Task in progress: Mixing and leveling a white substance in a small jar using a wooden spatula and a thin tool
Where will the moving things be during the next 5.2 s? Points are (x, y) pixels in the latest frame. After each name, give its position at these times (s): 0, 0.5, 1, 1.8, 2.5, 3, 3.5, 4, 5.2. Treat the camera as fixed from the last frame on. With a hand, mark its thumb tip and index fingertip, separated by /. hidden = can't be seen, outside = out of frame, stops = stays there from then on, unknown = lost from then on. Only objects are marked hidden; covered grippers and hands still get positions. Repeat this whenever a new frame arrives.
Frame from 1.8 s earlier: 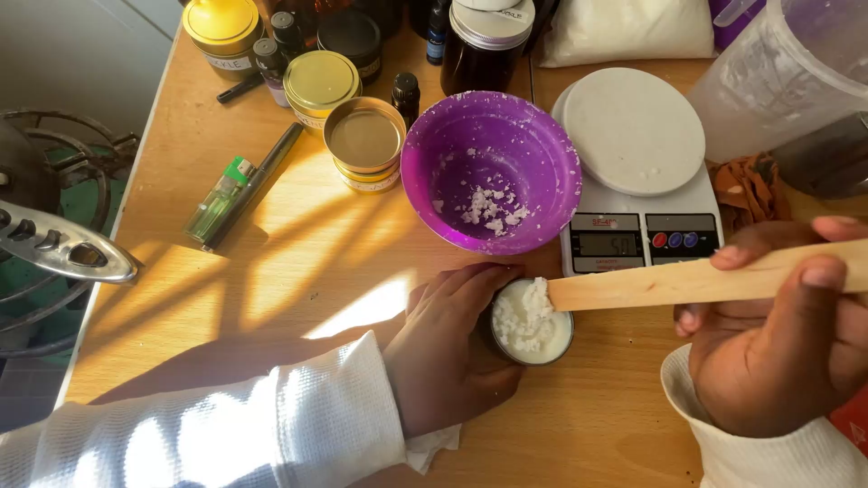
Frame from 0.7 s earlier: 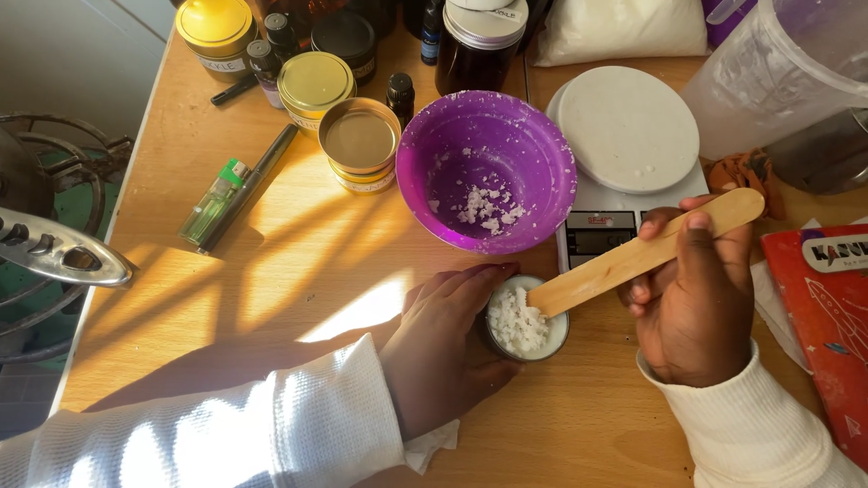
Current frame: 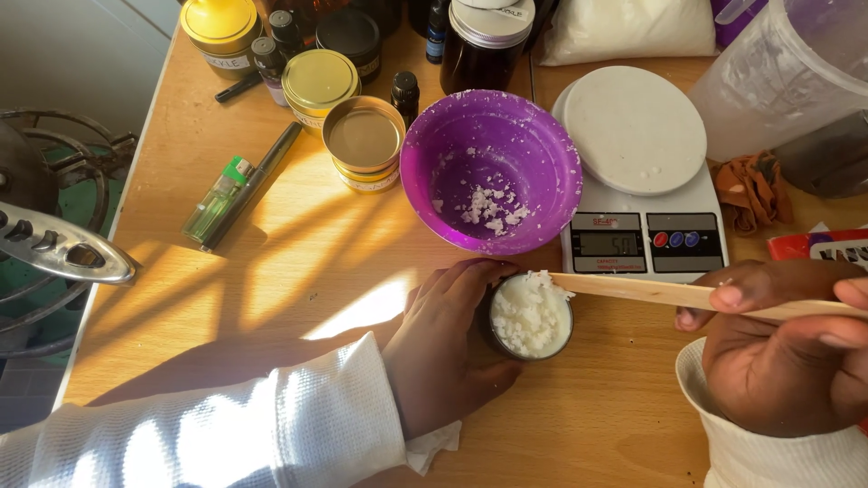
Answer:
wooden spatula: (719, 298) (728, 265) (726, 287) (729, 250) (668, 244) (649, 196) (636, 190) (700, 219) (694, 272)
left hand: (520, 371)/(513, 271) (529, 375)/(514, 270) (520, 375)/(518, 269) (521, 369)/(518, 271) (522, 373)/(517, 272) (528, 384)/(516, 267) (534, 396)/(527, 264) (513, 383)/(519, 270) (521, 377)/(515, 271)
right hand: (844, 337)/(840, 289) (833, 235)/(816, 196) (852, 305)/(843, 241) (809, 215)/(799, 204) (726, 203)/(712, 198) (729, 194)/(727, 184) (759, 195)/(717, 201) (861, 191)/(802, 193) (804, 252)/(760, 242)

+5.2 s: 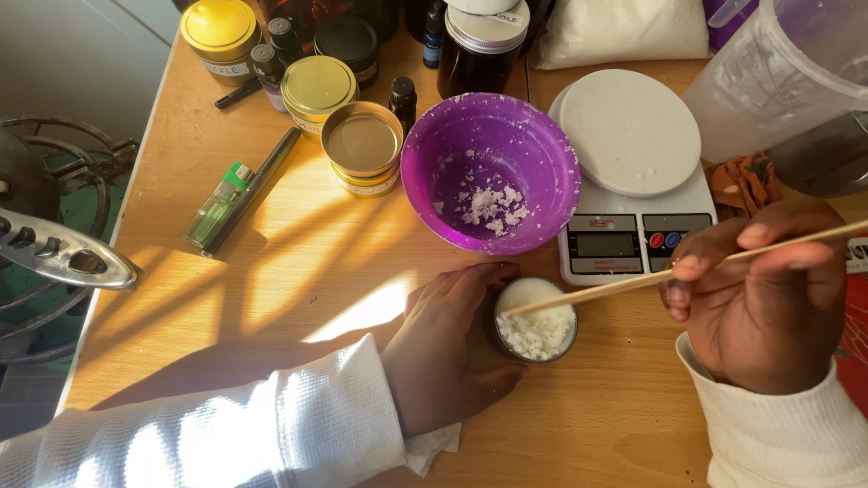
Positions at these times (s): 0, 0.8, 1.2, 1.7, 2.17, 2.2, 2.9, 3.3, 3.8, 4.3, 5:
wooden spatula: (689, 271) (687, 235) (673, 236) (708, 245) (692, 249) (688, 250) (614, 264) (597, 261) (665, 254) (673, 257) (685, 258)
small glass jar of white wax: (534, 320) (530, 325) (530, 323) (531, 322) (526, 326) (524, 326) (467, 327) (454, 324) (507, 315) stops
white paper tissue: (430, 446) (430, 446) (430, 446) (430, 446) (430, 446) (430, 446) (430, 446) (430, 446) (430, 446) (430, 446) outside
left hand: (520, 377)/(513, 273) (518, 380)/(517, 272) (498, 377)/(522, 270) (511, 380)/(523, 267) (517, 380)/(516, 271) (518, 380)/(516, 272) (466, 372)/(463, 281) (455, 374)/(449, 276) (513, 382)/(504, 272) (482, 395)/(460, 265) (428, 475)/(379, 475)
right hand: (796, 250)/(753, 241) (749, 210)/(749, 182) (723, 216)/(710, 194) (771, 230)/(779, 194) (784, 230)/(748, 197) (792, 229)/(752, 196) (720, 235)/(705, 208) (698, 228)/(681, 204) (771, 221)/(762, 196) (782, 226)/(770, 195) (801, 227)/(784, 201)

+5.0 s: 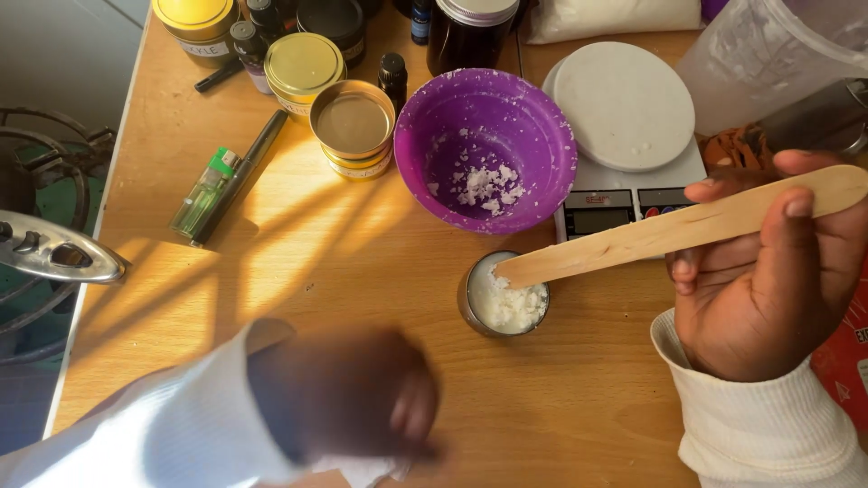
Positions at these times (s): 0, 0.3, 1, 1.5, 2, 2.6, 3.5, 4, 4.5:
wooden spatula: (685, 228) (695, 235) (687, 272) (710, 255) (700, 227) (693, 226) (677, 173) (657, 195) (652, 209)
small glass jar of white wax: (506, 294) (508, 292) (509, 294) (511, 287) (510, 286) (511, 295) (504, 130) (497, 122) (497, 127)
white paper tissue: (364, 470) (359, 433) stops
left hand: (436, 452)/(387, 455) (500, 355)/(491, 244) (489, 342)/(499, 240) (508, 342)/(495, 246) (499, 342)/(491, 239) (496, 350)/(489, 236) (478, 129)/(533, 78) (456, 140)/(514, 71) (472, 129)/(520, 77)
right hand: (802, 192)/(784, 167) (835, 216)/(813, 183) (796, 290)/(791, 280) outside/(765, 265) (839, 182)/(803, 158) (854, 212)/(824, 165) (839, 215)/(778, 196) (736, 251)/(749, 232) (717, 265)/(744, 253)

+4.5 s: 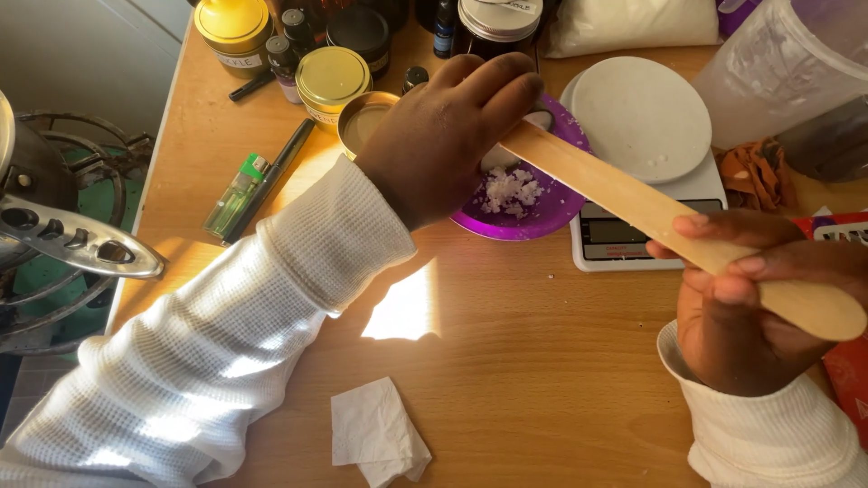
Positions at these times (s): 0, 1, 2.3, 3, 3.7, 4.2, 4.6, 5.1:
wooden spatula: (667, 220) (682, 211) (660, 233) (690, 207) (673, 190) (705, 247) (725, 245) (708, 231)
small glass jar of white wax: (515, 138) (518, 127) (521, 134) (512, 110) (577, 393) (536, 321) stops
left hand: (491, 140)/(540, 91) (511, 127)/(549, 94) (504, 136)/(555, 104) (503, 114)/(542, 85) (563, 450)/(563, 351) (528, 375)/(525, 274) stops
right hand: (731, 275)/(757, 263) (742, 257)/(771, 245) (715, 279)/(736, 261) (768, 209)/(768, 200) (807, 172)/(746, 162) (816, 167)/(790, 162) outside/(851, 172) (824, 169)/(805, 169)

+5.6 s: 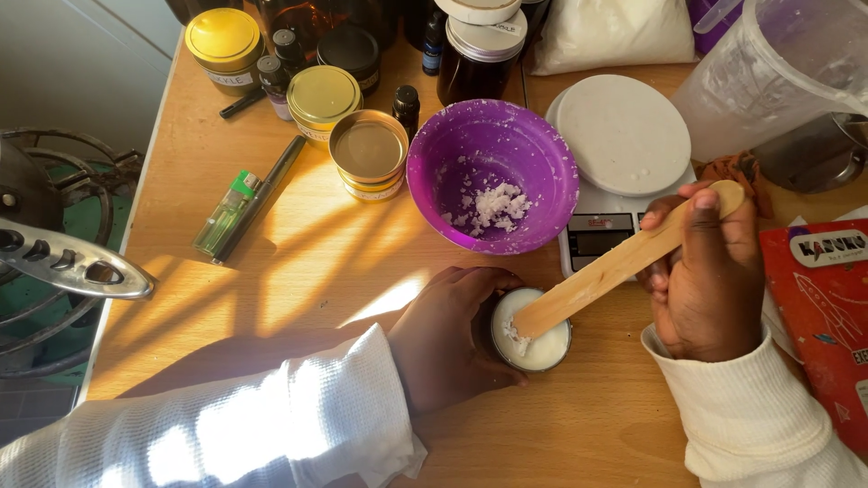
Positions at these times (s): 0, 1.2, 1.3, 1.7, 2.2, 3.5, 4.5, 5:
wooden spatula: (628, 260) (669, 240) (661, 243) (618, 261) (702, 260) (619, 252) (662, 194) (664, 199)
left hand: (523, 396)/(521, 286) (520, 377)/(531, 286) (519, 376)/(530, 286) (517, 371)/(532, 291) (520, 375)/(527, 280) (525, 374)/(536, 285) (542, 389)/(531, 278) (545, 385)/(532, 258)
right hand: (709, 191)/(689, 197) (735, 191)/(736, 184) (729, 189)/(725, 185) (666, 204)/(662, 201) (817, 221)/(813, 175) (678, 195)/(670, 193) (764, 188)/(732, 181) (790, 185)/(742, 197)

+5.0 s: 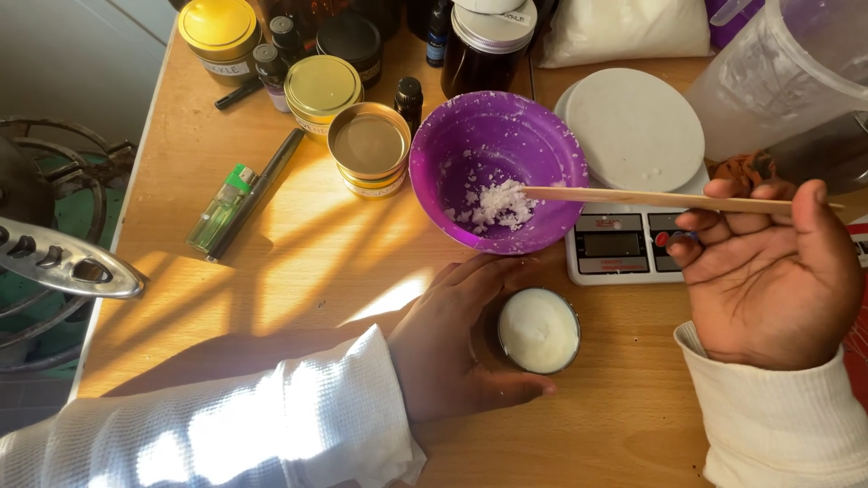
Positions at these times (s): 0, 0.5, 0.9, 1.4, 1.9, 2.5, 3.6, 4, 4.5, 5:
wooden spatula: (678, 201) (687, 195) (609, 200) stops
small glass jar of white wax: (538, 331) (540, 330) (543, 345) (555, 343) (550, 337) (531, 338) (528, 336) (522, 332) (531, 347) (526, 336)
left hand: (549, 394)/(538, 260) (539, 393)/(536, 283) (529, 402)/(542, 291) (546, 395)/(553, 277) (561, 416)/(529, 279) (545, 403)/(523, 277) (546, 402)/(528, 276) (526, 385)/(526, 272) (534, 409)/(536, 292) (533, 398)/(531, 285)
right hand: (813, 188)/(761, 200) (828, 181)/(771, 191) (804, 191)/(733, 152) (751, 355)/(734, 270) (560, 389)/(598, 265) (539, 391)/(547, 290) (665, 334)/(591, 275) (643, 322)/(583, 287) (632, 315)/(579, 290) (623, 314)/(577, 293)

